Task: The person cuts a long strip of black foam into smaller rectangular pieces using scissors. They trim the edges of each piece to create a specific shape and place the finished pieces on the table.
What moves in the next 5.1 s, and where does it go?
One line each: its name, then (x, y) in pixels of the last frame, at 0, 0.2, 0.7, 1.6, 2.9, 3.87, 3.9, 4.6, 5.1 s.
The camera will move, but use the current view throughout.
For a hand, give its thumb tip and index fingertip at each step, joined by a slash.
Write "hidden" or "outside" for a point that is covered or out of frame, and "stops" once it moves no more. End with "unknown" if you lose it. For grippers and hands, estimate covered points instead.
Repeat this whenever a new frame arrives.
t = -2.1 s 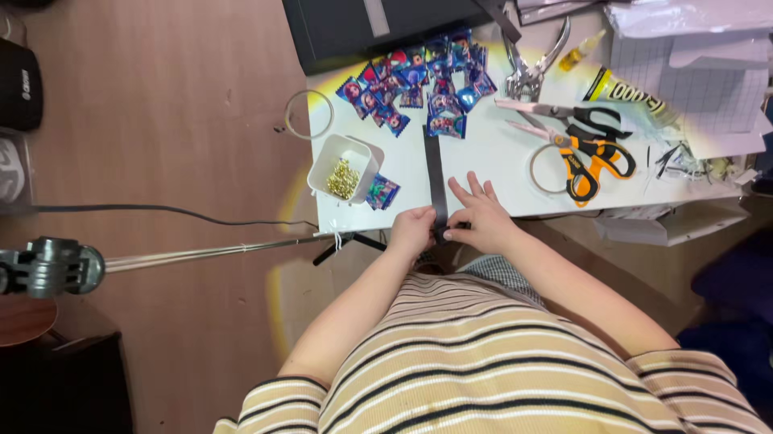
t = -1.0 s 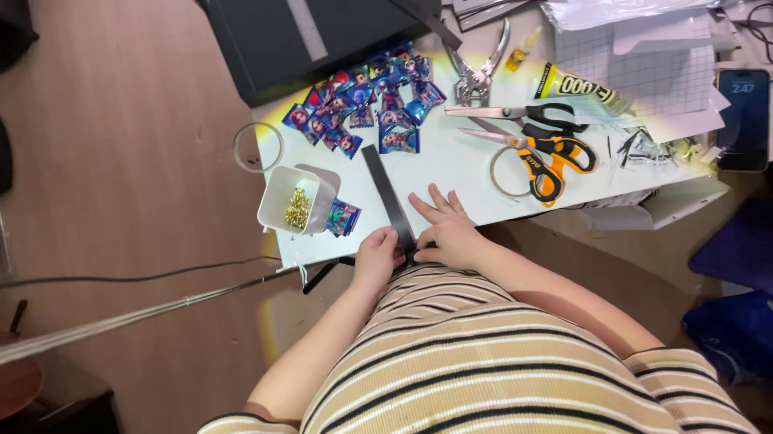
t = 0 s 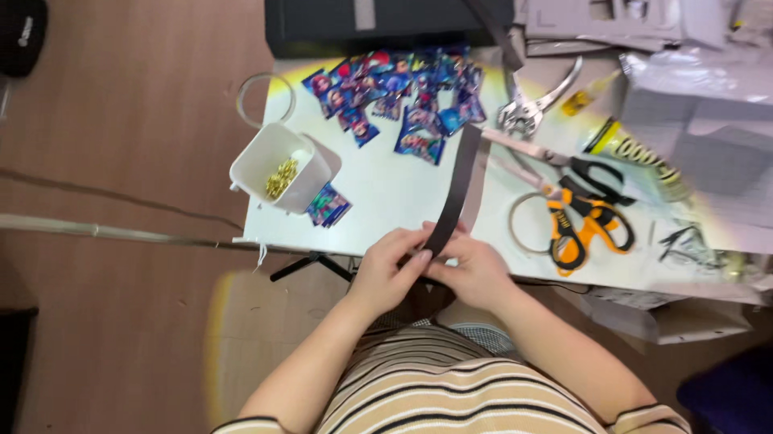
long black foam strip: (458, 195) (460, 195) (438, 190) (425, 182) (427, 180) (425, 183) (425, 183) (435, 185) (434, 186)
orange and black scissors: (571, 210) (571, 210) (571, 210) (571, 210) (560, 185) (591, 229) (575, 242) (457, 282) (453, 279)
left hand: (429, 253)/(433, 232) (412, 241)/(421, 225) (404, 242)/(406, 233) (395, 238)/(402, 227) (390, 237)/(396, 233) stops
right hand: (419, 270)/(418, 258) (428, 240)/(432, 235) (424, 224)/(421, 231) (407, 222)/(411, 230) (567, 209)/(576, 185) (578, 276)/(581, 222) (561, 297)/(556, 236) (466, 305)/(451, 278) (462, 302)/(448, 274)

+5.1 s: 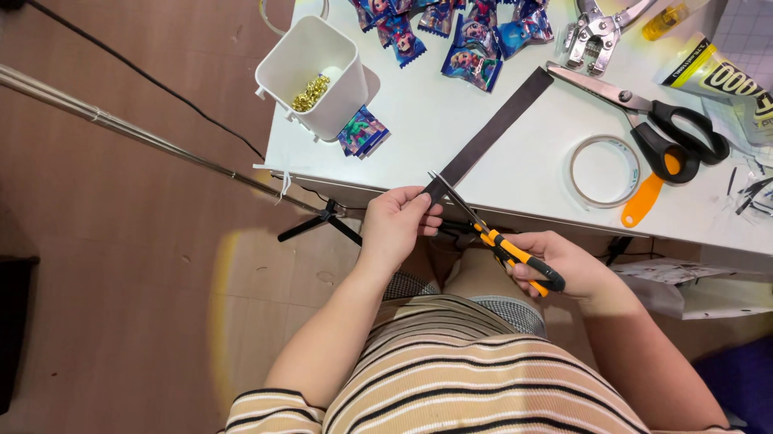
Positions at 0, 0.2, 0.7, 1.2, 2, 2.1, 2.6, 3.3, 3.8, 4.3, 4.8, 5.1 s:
long black foam strip: (488, 136) (487, 136) (485, 131) (497, 122) (497, 122) (498, 123) (490, 144) (491, 142) (484, 152) (484, 158) (496, 172) (496, 172)
orange and black scissors: (501, 245) (501, 244) (498, 243) (516, 242) (538, 252) (538, 251) (535, 252) (524, 261) (526, 269) (525, 277) (516, 262) (512, 255)
small folded black foam piece: hidden hidden hidden (437, 189) (449, 173) (443, 170) stops
left hand: (426, 197)/(433, 194) (427, 197)/(433, 194) (427, 196)/(433, 197) (418, 185)/(403, 168) (439, 184)/(446, 164) (441, 201)/(451, 174) (462, 183)/(463, 165) (463, 191)/(443, 197) (457, 200)/(457, 209) (450, 202)/(457, 202) (448, 209)/(454, 209) (446, 207)/(453, 207)
right hand: (508, 272)/(491, 243) (507, 272)/(490, 243) (506, 272)/(491, 241) (521, 274)/(504, 239) (534, 281)/(527, 245) (534, 282)/(528, 247) (531, 286)/(529, 250) (523, 298)/(525, 257) (525, 308)/(524, 257) (532, 319)/(520, 274) (524, 290)/(505, 255) (522, 285)/(504, 250)

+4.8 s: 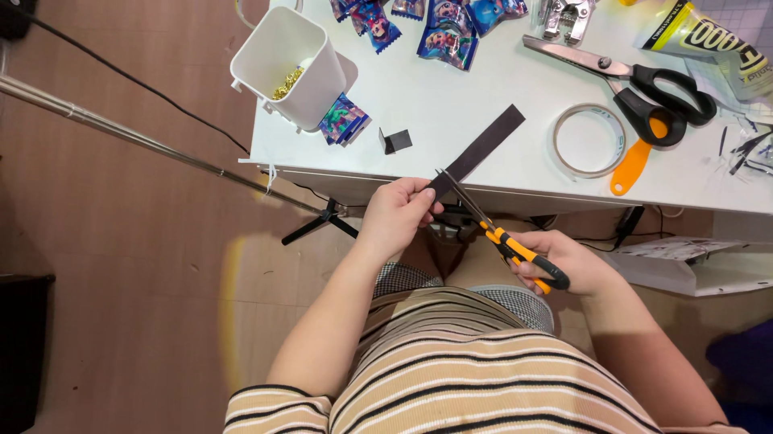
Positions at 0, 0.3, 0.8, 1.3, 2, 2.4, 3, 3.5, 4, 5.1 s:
long black foam strip: (476, 151) (476, 151) (471, 145) (484, 131) (484, 131) (484, 137) (476, 146) (474, 149) (462, 152) (476, 166)
orange and black scissors: (502, 240) (499, 234) (495, 235) (510, 232) (527, 230) (533, 226) (522, 235) (518, 241) (512, 260) (500, 236)
small folded black foam piece: hidden hidden hidden (414, 162) (416, 102) (393, 91) stops
left hand: (431, 192)/(438, 192) (429, 190)/(438, 190) (428, 191)/(436, 191) (402, 173)/(399, 173) (394, 98)/(394, 88) (429, 177)/(453, 166) (462, 170)/(447, 145) (460, 174)/(438, 190) (446, 185)/(438, 174) (454, 185)/(449, 186)
right hand: (514, 268)/(494, 236) (512, 264)/(494, 231) (506, 267)/(491, 234) (522, 264)/(506, 228) (535, 261)/(522, 227) (540, 256)/(527, 223) (529, 263)/(516, 233) (530, 272)/(515, 243) (525, 292)/(503, 256) (515, 267)/(494, 235)

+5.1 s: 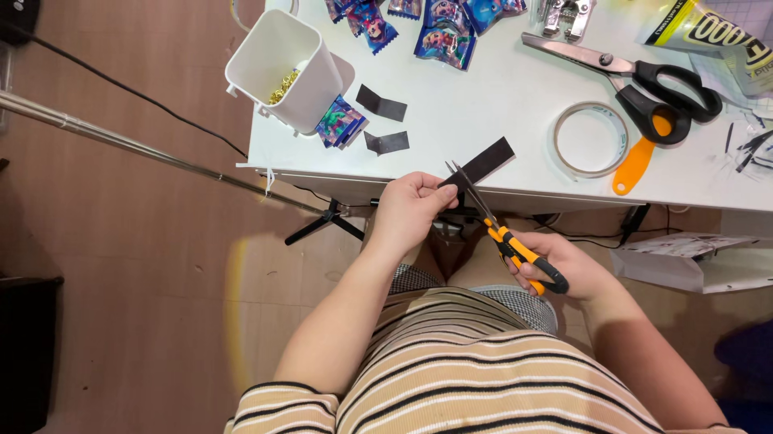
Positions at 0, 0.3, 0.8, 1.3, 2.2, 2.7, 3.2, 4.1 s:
long black foam strip: (477, 168) (475, 167) (476, 155) (476, 155) (482, 163) (483, 167) (503, 183) (508, 217)
orange and black scissors: (502, 237) (502, 239) (501, 242) (542, 234) (544, 229) (560, 228) (594, 195) (560, 187)
small folded black foam piece: hidden hidden (430, 166) (395, 120) (386, 124) stops
left hand: (454, 187)/(449, 188) (454, 188)/(449, 188) (441, 178)/(430, 166) (413, 125)/(419, 119) (476, 161)/(478, 149) (470, 166)/(471, 148) (495, 180)/(488, 174) (495, 215)/(500, 203)
right hand: (517, 270)/(496, 236) (510, 271)/(493, 237) (509, 272)/(498, 236) (554, 269)/(538, 231) (552, 263)/(538, 228) (562, 267)/(559, 222) (557, 228)/(575, 195) (516, 212)/(550, 170)

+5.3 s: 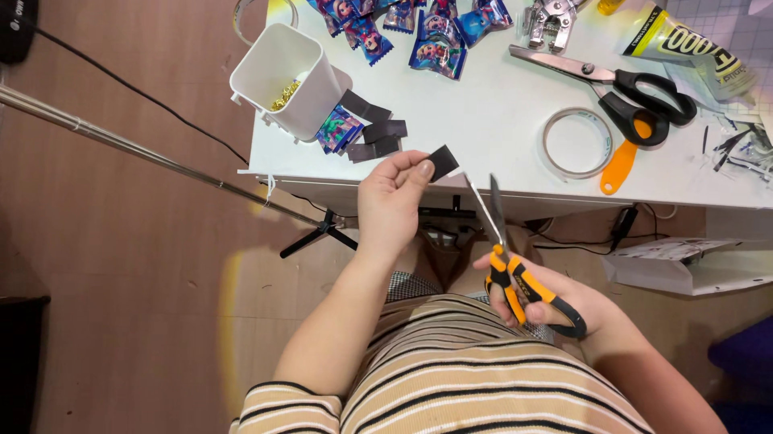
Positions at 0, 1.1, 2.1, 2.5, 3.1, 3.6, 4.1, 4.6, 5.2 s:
long black foam strip: (441, 163) (441, 169) (452, 185) (487, 219) (483, 227) (466, 185) (474, 184) (471, 183) (479, 180)
orange and black scissors: (502, 263) (507, 261) (550, 246) (558, 185) (541, 182) (488, 238) stops
left hand: (427, 164)/(425, 156) (426, 168)/(424, 159) (439, 184)/(437, 176) (474, 218)/(473, 213) (477, 229)/(480, 217) (457, 186)/(454, 173) (466, 185)/(464, 174) (462, 184)/(460, 173) (472, 180)/(469, 171)
right hand: (527, 314)/(479, 265) (547, 305)/(477, 275) (555, 297)/(510, 247) (500, 220)/(528, 181) (493, 226)/(512, 178) (485, 289)/(468, 225) (479, 291)/(471, 224) (473, 279)/(463, 236) (475, 270)/(469, 241)

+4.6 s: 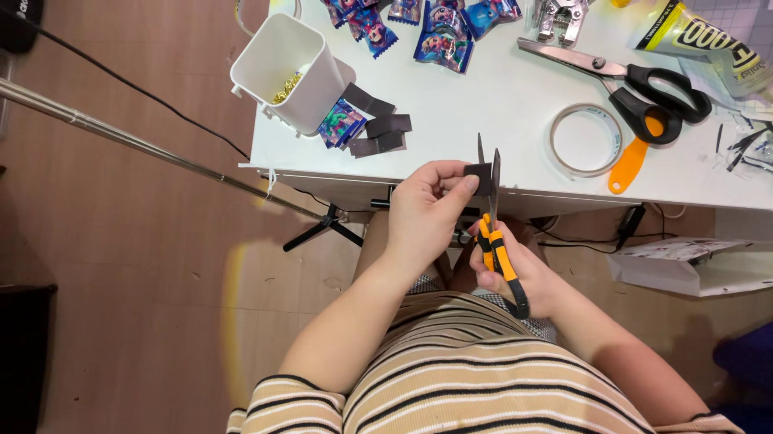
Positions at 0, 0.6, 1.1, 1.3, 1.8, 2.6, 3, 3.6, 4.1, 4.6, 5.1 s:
long black foam strip: (478, 178) (486, 176) (493, 178) (500, 181) (500, 196) (476, 186) (478, 186) (483, 187) (488, 185) (475, 180) (471, 177)
orange and black scissors: (493, 239) (495, 235) (496, 231) (501, 228) (575, 181) (488, 243) (487, 246) (491, 246) (492, 241) (481, 235) (477, 229)
left hand: (469, 180)/(467, 169) (478, 176)/(476, 167) (487, 178)/(484, 170) (497, 182)/(492, 176) (497, 199)/(494, 192) (467, 187)/(462, 179) (468, 186)/(463, 179) (474, 189)/(470, 181) (480, 186)/(478, 182) (469, 180)/(469, 179) (466, 177)/(465, 174)
right hand: (478, 277)/(469, 233) (479, 268)/(474, 238) (481, 258)/(479, 236) (481, 249)/(487, 235) (510, 204)/(545, 177) (480, 300)/(467, 227) (479, 301)/(466, 225) (470, 276)/(470, 234) (469, 270)/(473, 245) (459, 256)/(464, 240) (456, 249)/(463, 240)

